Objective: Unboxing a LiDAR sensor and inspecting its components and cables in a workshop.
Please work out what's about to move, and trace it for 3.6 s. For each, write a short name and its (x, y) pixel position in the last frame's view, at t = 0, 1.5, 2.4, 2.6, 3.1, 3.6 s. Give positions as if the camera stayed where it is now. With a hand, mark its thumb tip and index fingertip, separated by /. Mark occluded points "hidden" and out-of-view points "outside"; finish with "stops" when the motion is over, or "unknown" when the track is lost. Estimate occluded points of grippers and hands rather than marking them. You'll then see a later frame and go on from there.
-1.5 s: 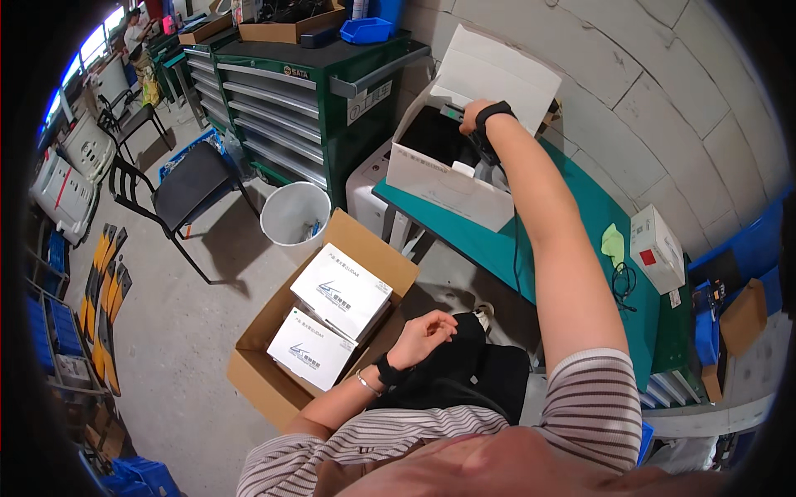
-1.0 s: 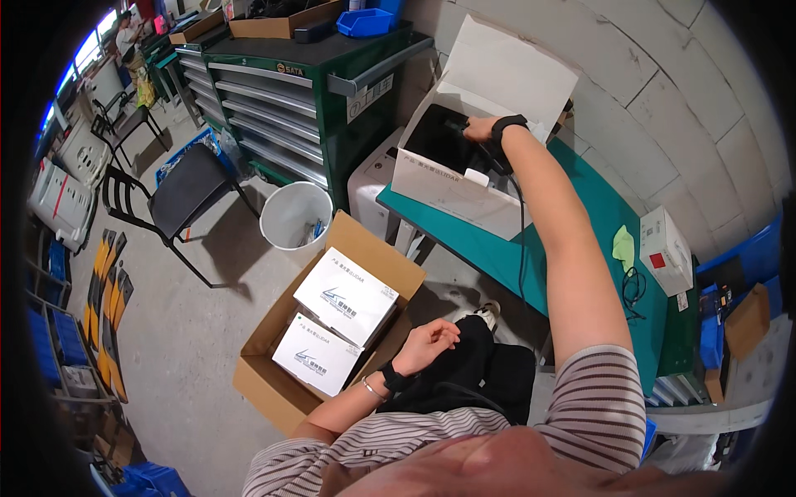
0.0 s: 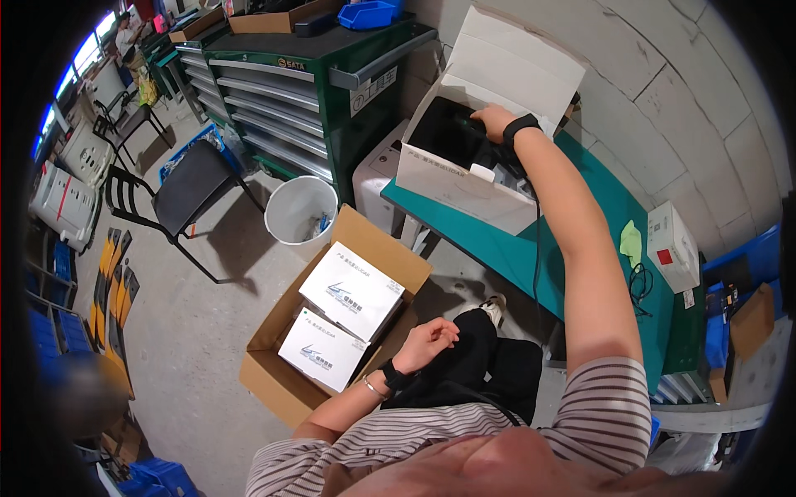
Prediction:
round silver and blue LiDAR sensor: hidden (595, 287) (600, 257) (617, 282) (619, 307) (619, 307)
black sensor cable with metal connector: (641, 286) (619, 291) (621, 331) (621, 330) (614, 406) (589, 439)
left hand: (451, 335)/(455, 333) (585, 298)/(601, 257) (607, 246)/(602, 217) (617, 275)/(621, 255) (579, 412)/(593, 395) (560, 442)/(552, 447)
right hand: (490, 130)/(472, 118) (628, 299)/(634, 283) (619, 360)/(623, 354) (619, 363)/(628, 350) (617, 415)/(619, 410) (596, 432)/(603, 417)

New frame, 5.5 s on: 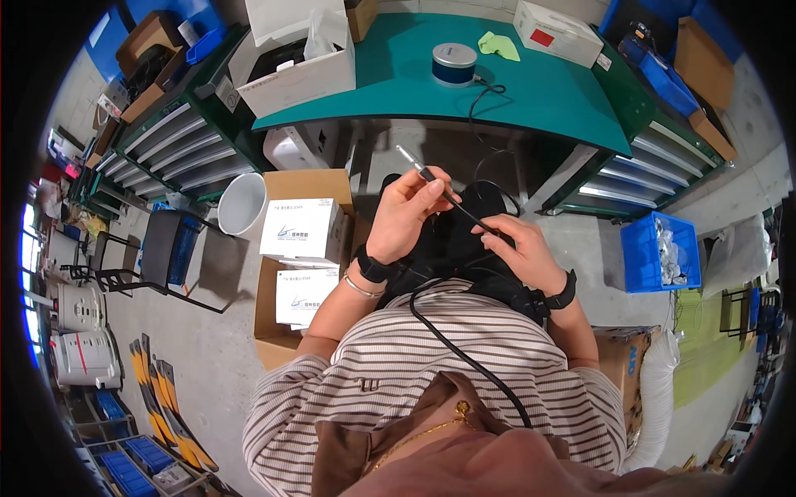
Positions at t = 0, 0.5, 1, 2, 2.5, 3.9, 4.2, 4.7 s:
black sensor cable with metal connector: (479, 199) (489, 200) (492, 185) (480, 181) (478, 187) (479, 181) (474, 169) (499, 126)
left hand: (437, 184)/(446, 179) (447, 194)/(454, 179) (479, 245)/(485, 230) (479, 233)/(482, 219) (450, 212)/(449, 196) (441, 199)/(441, 188) (413, 168)/(416, 164) (442, 71)/(445, 84)
right hand: (484, 240)/(480, 230) (504, 241)/(503, 229) (484, 249)/(481, 228) (476, 233)/(486, 190) (493, 233)/(493, 224) (509, 218)/(509, 197) (534, 196)/(519, 191) (520, 163)/(515, 173)

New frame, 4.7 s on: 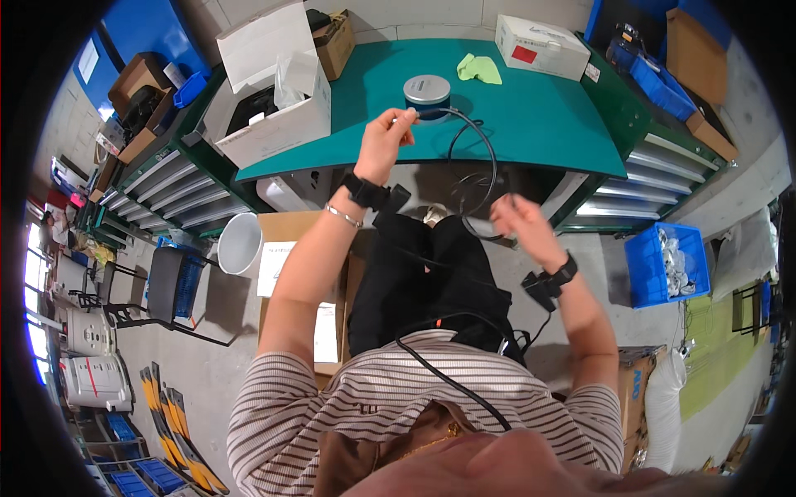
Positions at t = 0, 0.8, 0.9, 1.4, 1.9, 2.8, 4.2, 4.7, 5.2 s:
round silver and blue LiDAR sensor: (427, 97) (427, 97) (427, 97) (427, 97) (427, 97) (433, 104) (417, 74) stops
black sensor cable with metal connector: (476, 168) (508, 89) (508, 70) (497, 105) (494, 126) (496, 126) (472, 100) stops
left hand: (412, 113)/(417, 125) (472, 108)/(473, 113) (471, 99)/(473, 104) (480, 84)/(484, 89) (498, 73)/(498, 87) (439, 120)/(439, 85) (460, 77)/(466, 81) stops
right hand: (501, 206)/(497, 216) (559, 36)/(541, 34) (556, 6)/(540, 3) (523, 63)/(518, 66) (508, 89)/(496, 88) (524, 80)/(514, 84) (498, 69)/(479, 74) (490, 77)/(474, 80) (480, 84)/(473, 85)

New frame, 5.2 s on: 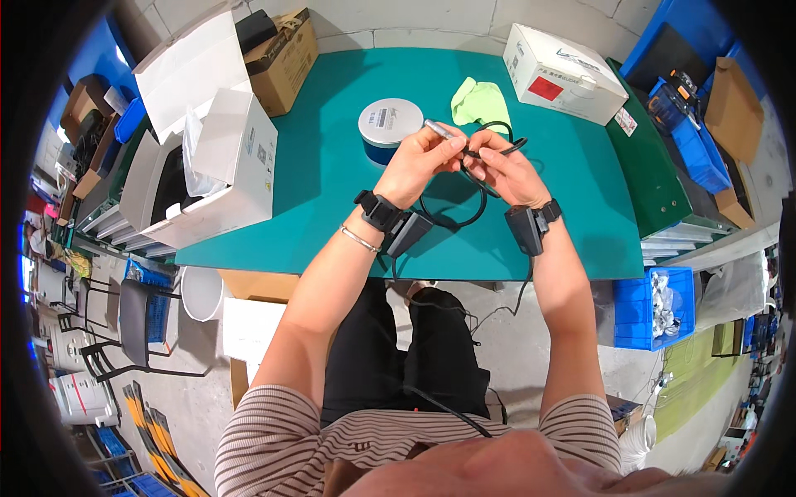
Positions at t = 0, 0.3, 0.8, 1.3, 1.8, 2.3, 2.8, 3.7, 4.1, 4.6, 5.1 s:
black sensor cable with metal connector: (469, 180) (467, 178) (470, 169) (472, 174) (475, 177) (480, 183) (484, 184) (489, 182) (489, 181) (486, 180) (490, 168)
left hand: (456, 138)/(463, 140) (454, 136)/(461, 134) (451, 136)/(459, 125) (468, 157)/(471, 141) (469, 156)/(472, 144) (469, 153)/(464, 170) (466, 146)/(473, 179) (481, 165)/(464, 191) (478, 156)/(464, 187) (475, 151)/(464, 181) (487, 171)/(465, 196)
right hand: (485, 150)/(474, 148) (491, 146)/(480, 140) (516, 136)/(506, 133) (508, 142)/(491, 138) (493, 148)/(486, 138) (496, 142)/(482, 140) (508, 139)/(492, 141) (494, 148)/(487, 153) (500, 145)/(489, 152) (524, 127)/(491, 146) (517, 132)/(490, 158)

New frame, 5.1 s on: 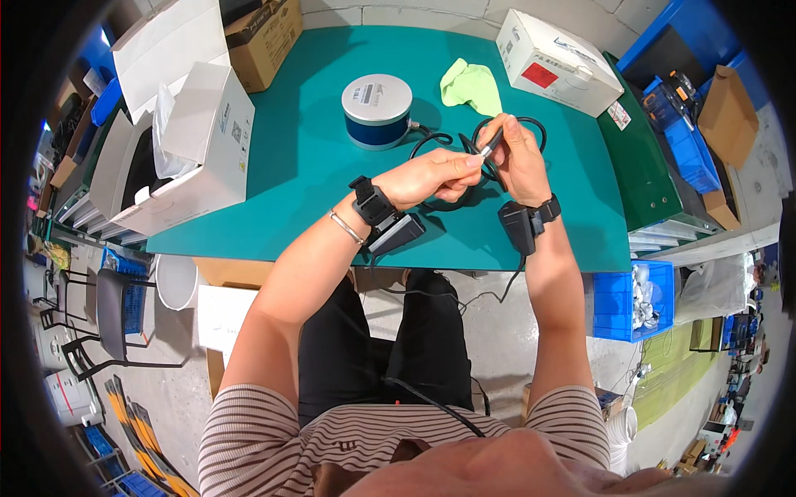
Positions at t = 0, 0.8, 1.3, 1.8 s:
black sensor cable with metal connector: (481, 152) (465, 157) stops
left hand: (479, 155)/(453, 181) (464, 127)/(476, 133) (464, 139)/(465, 132) (465, 138)/(464, 130)
right hand: (512, 116)/(482, 141) (536, 111)/(501, 107) (512, 123)/(493, 128) (503, 122)/(486, 126)

